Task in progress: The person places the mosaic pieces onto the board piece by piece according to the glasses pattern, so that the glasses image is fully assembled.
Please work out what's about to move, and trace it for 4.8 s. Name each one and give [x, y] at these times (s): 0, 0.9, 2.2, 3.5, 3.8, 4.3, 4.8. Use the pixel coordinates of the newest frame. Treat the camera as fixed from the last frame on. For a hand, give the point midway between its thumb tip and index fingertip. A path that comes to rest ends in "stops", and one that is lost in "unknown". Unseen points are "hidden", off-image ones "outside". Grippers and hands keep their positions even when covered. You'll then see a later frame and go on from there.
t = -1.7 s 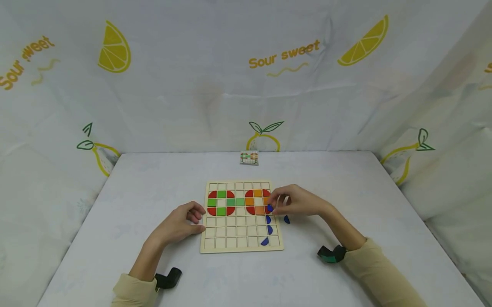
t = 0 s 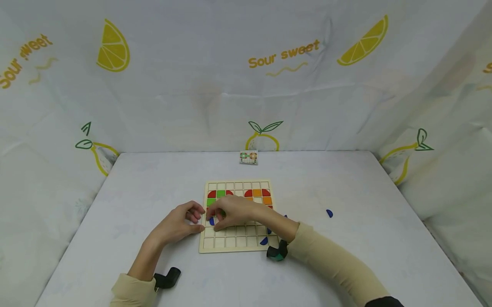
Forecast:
blue semicircle mosaic piece: [286, 216] [286, 216] [287, 219] [272, 212] [257, 214] [236, 218] [217, 225]
right hand: [216, 227] [244, 214] [291, 221] [279, 215] [263, 218] [242, 221] [223, 229]

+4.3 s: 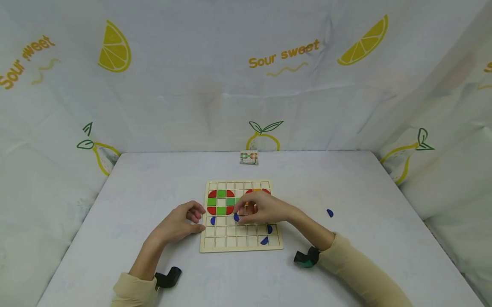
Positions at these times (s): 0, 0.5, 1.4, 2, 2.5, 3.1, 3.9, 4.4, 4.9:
blue semicircle mosaic piece: [236, 217] [218, 225] [212, 231] stops
right hand: [243, 221] [223, 229] [217, 236] [217, 230] [229, 222] [267, 213] [305, 216] [325, 217] [336, 215]

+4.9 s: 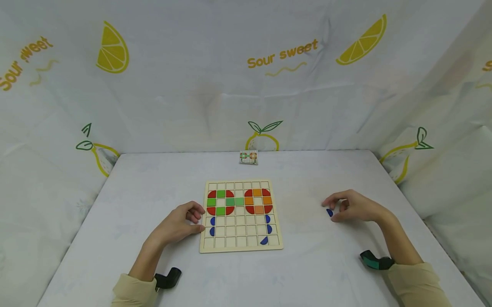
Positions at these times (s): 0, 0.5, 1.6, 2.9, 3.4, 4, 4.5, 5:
blue semicircle mosaic piece: [329, 212] [329, 212] [290, 213] [233, 223] [224, 223] [220, 228] [221, 241] [218, 242]
right hand: [335, 215] [335, 215] [295, 217] [236, 227] [227, 227] [226, 229] [223, 241] [223, 246]

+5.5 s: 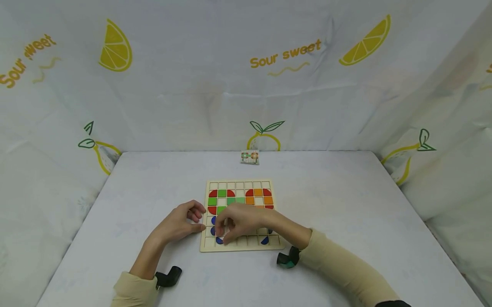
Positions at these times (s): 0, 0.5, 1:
right hand: [226, 241] [247, 215] [276, 192]

